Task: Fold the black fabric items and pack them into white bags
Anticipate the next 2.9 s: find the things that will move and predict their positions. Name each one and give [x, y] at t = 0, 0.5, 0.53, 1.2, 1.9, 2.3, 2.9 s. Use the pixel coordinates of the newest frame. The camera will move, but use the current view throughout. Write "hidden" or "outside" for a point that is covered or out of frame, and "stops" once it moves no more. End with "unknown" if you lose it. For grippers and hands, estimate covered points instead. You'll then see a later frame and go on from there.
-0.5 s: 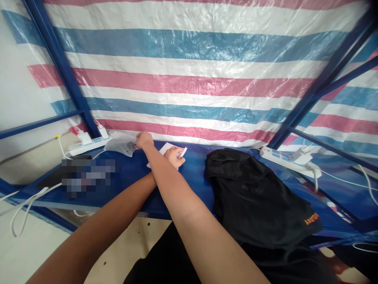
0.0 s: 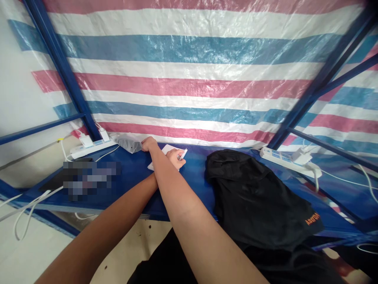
stack of flat white paper sheets: [168, 153] [158, 159] [158, 159] [162, 158] [168, 159] [158, 157] [146, 157]

